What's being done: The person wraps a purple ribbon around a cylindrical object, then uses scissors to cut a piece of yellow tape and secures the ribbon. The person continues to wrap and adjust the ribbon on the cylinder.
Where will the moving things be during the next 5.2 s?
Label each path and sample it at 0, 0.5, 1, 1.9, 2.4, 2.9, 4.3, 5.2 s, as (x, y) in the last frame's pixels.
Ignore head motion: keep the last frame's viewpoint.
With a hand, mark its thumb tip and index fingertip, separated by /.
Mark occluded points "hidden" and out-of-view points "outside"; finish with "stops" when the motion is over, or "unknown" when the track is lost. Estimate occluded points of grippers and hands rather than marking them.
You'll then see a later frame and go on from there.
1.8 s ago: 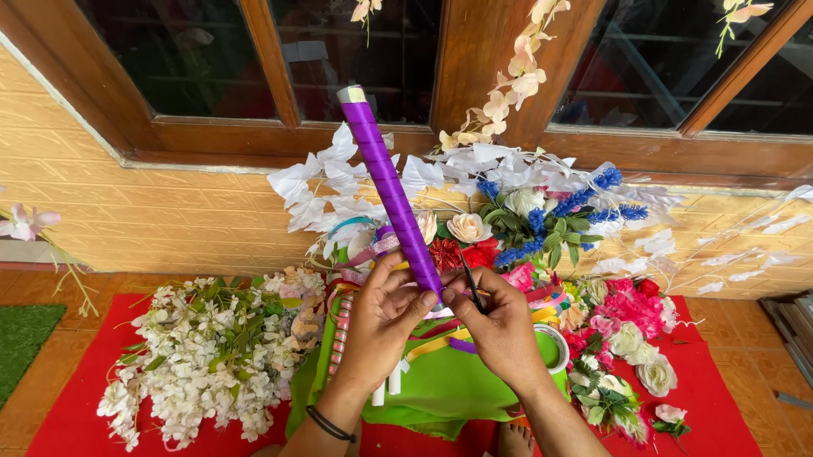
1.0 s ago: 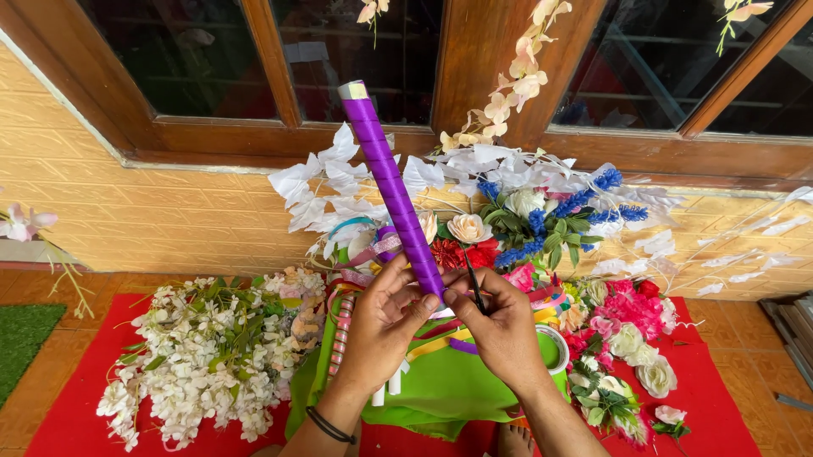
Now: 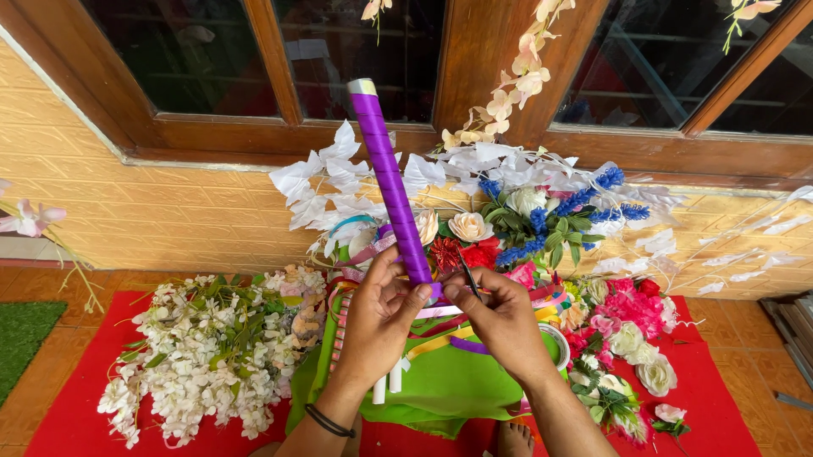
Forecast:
tube wrapped in purple ribbon: (393, 185) (375, 184) (374, 186) stops
small black scissors: (471, 282) (537, 250) (525, 269) (557, 345) (552, 352) (547, 347) stops
left hand: (430, 288)/(416, 249) (421, 281)/(405, 245) (420, 281)/(404, 244) (415, 279)/(396, 239) (413, 279)/(394, 239) (414, 279)/(396, 239) (417, 279)/(407, 243) (418, 279)/(407, 245)
right hand: (449, 289)/(441, 290) (542, 260)/(535, 246) (532, 282)/(517, 249) (550, 343)/(551, 336) (541, 341)/(544, 332) (531, 308)/(536, 274) (534, 304)/(522, 276) (530, 279)/(526, 272)

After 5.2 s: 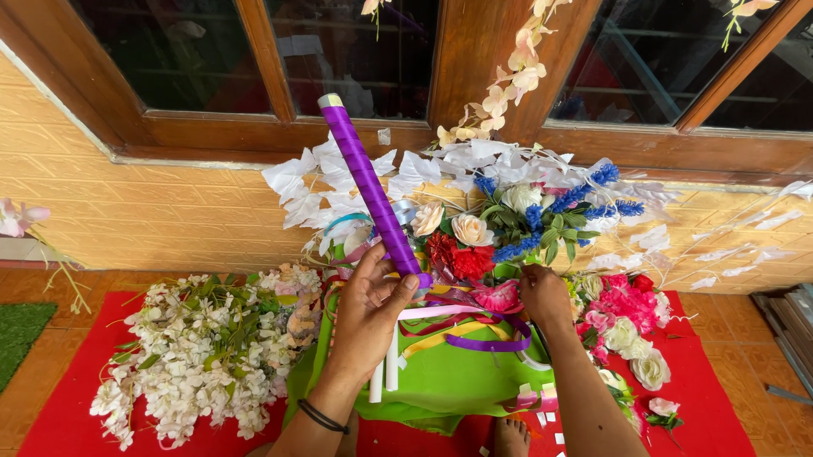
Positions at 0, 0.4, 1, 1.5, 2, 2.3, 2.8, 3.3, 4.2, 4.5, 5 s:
tube wrapped in purple ribbon: (372, 189) (374, 190) (379, 190) (377, 189) (378, 189) (377, 189) (400, 203) (404, 212) (428, 217) (428, 217) (408, 209)
roll of yellow tape: hidden hidden hidden hidden (534, 264) (520, 262) (487, 256) (439, 265) (458, 262) (458, 260) (452, 270)
left hand: (416, 279)/(405, 244) (417, 280)/(408, 246) (418, 281)/(409, 244) (418, 282)/(408, 243) (417, 282)/(409, 243) (418, 283)/(410, 245) (428, 292)/(423, 252) (429, 293)/(431, 254) (443, 310)/(444, 264) (442, 311)/(443, 262) (428, 299)/(429, 258)
right hand: (526, 277)/(522, 269) (524, 283)/(514, 278) (525, 277)/(520, 275) (541, 271)/(537, 260) (540, 269)/(548, 255) (518, 271)/(528, 258) (489, 279)/(497, 266) (449, 282)/(438, 275) (457, 271)/(462, 240) (471, 269)/(472, 235) (467, 268)/(465, 250)

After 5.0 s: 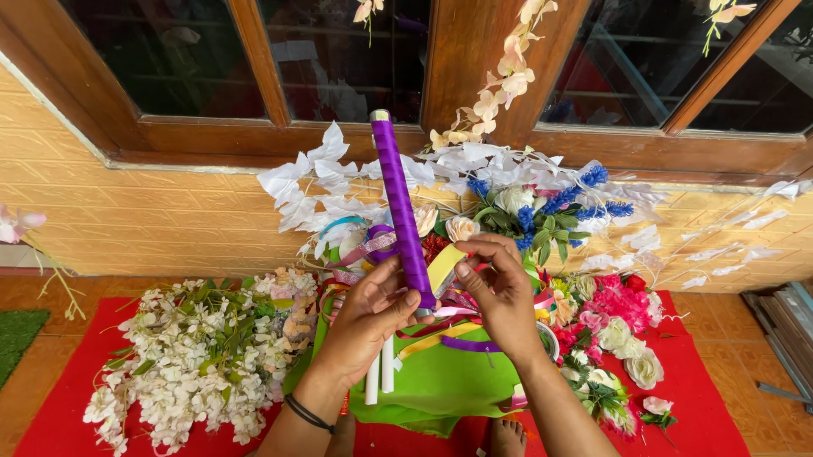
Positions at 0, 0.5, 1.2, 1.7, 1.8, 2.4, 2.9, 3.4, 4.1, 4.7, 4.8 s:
tube wrapped in purple ribbon: (401, 209) (406, 210) (394, 208) (411, 215) (411, 216) (376, 200) (392, 197) (395, 194) stops
roll of yellow tape: (445, 269) (453, 272) (447, 267) (454, 279) (455, 283) (443, 281) (439, 280) stops
left hand: (421, 298)/(423, 258) (423, 301)/(424, 258) (412, 295)/(418, 252) (418, 305)/(425, 259) (419, 305)/(426, 262) (399, 290)/(407, 248) (416, 299)/(417, 256) stops
right hand: (460, 267)/(457, 249) (472, 262)/(462, 237) (445, 275)/(440, 267) (486, 256)/(453, 251) (479, 263)/(465, 264) (479, 289)/(460, 263) (468, 272)/(461, 268) (460, 274)/(454, 270) (461, 275)/(456, 271) (467, 275)/(457, 270) (468, 276)/(456, 269)

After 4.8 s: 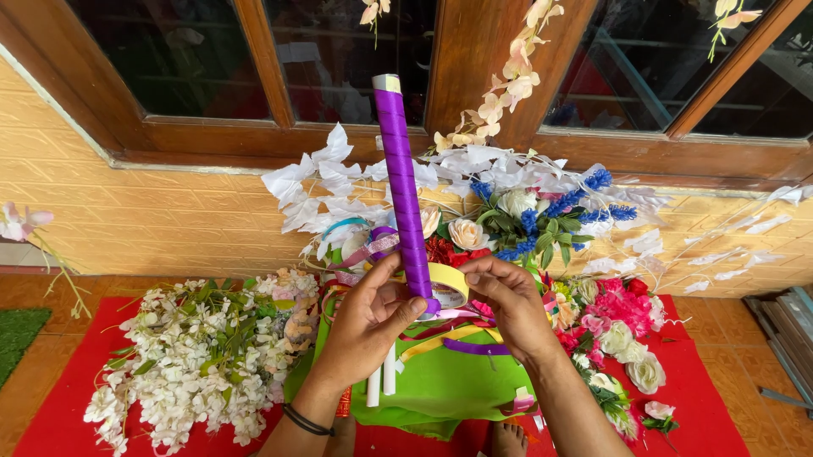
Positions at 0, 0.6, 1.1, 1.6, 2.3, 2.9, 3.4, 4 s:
right hand: (472, 277)/(460, 271) (469, 280)/(459, 272) (468, 286)/(455, 272) (458, 286)/(449, 271) (461, 289)/(455, 285) (457, 295)/(452, 286) (461, 293)/(454, 288) (461, 289)/(448, 286)

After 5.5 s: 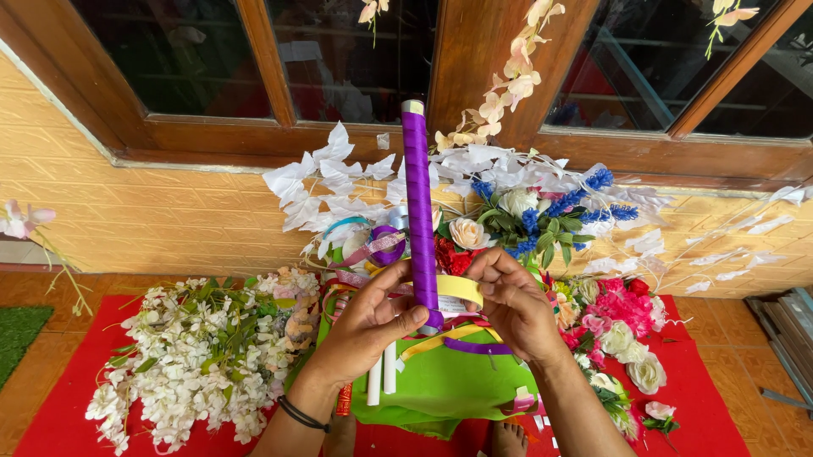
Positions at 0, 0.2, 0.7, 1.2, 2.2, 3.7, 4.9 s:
tube wrapped in purple ribbon: (420, 213) (422, 214) (373, 185) (381, 182) (384, 187) (425, 198) (405, 209)
roll of yellow tape: (456, 293) (452, 289) (423, 249) (425, 246) (430, 255) (444, 279) (437, 278)
left hand: (424, 313)/(425, 260) (427, 312)/(429, 263) (419, 291)/(409, 252) (426, 294)/(415, 255) (432, 298)/(421, 266) (429, 314)/(431, 272) (422, 293)/(418, 269)
right hand: (484, 291)/(473, 278) (474, 280)/(467, 272) (454, 285)/(452, 284) (434, 291)/(426, 280) (455, 273)/(454, 258) (479, 288)/(484, 299) (448, 291)/(447, 274)

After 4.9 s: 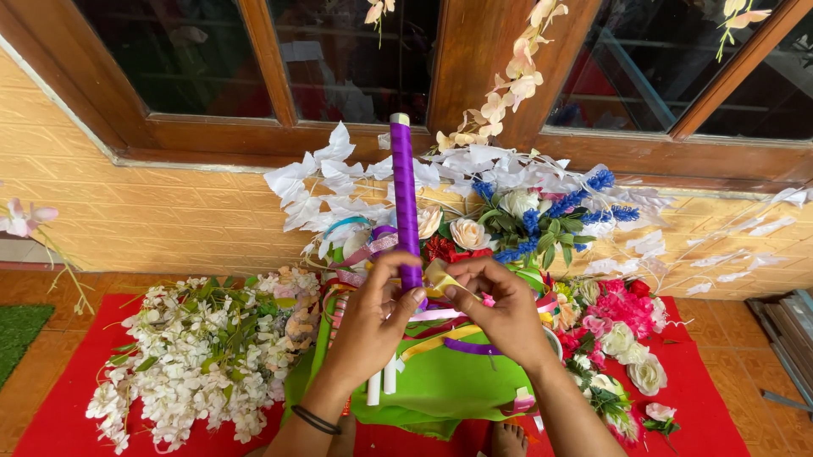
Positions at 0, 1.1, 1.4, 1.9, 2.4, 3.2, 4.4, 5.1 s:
tube wrapped in purple ribbon: (406, 209) (402, 203) (408, 201) (406, 201) (398, 215) (400, 216) (387, 209) (386, 208)
small black scissors: (542, 347) (542, 347) (542, 347) (542, 347) (542, 347) (542, 347) (546, 351) (505, 297)
roll of yellow tape: (438, 278) (439, 272) (440, 272) (438, 263) (436, 269) (433, 260) (420, 253) (417, 252)
left hand: (423, 294)/(419, 269) (417, 287)/(419, 286) (416, 291)/(419, 291) (422, 290)/(429, 281) (419, 286)/(427, 282) (420, 288)/(422, 284) (403, 282)/(404, 275) (401, 281)/(401, 274)
right hand: (449, 291)/(448, 274) (430, 300)/(432, 281) (427, 298)/(432, 280) (433, 288)/(433, 276) (440, 284)/(439, 276) (431, 292)/(439, 289) (536, 343)/(541, 330) (507, 295)/(496, 287)

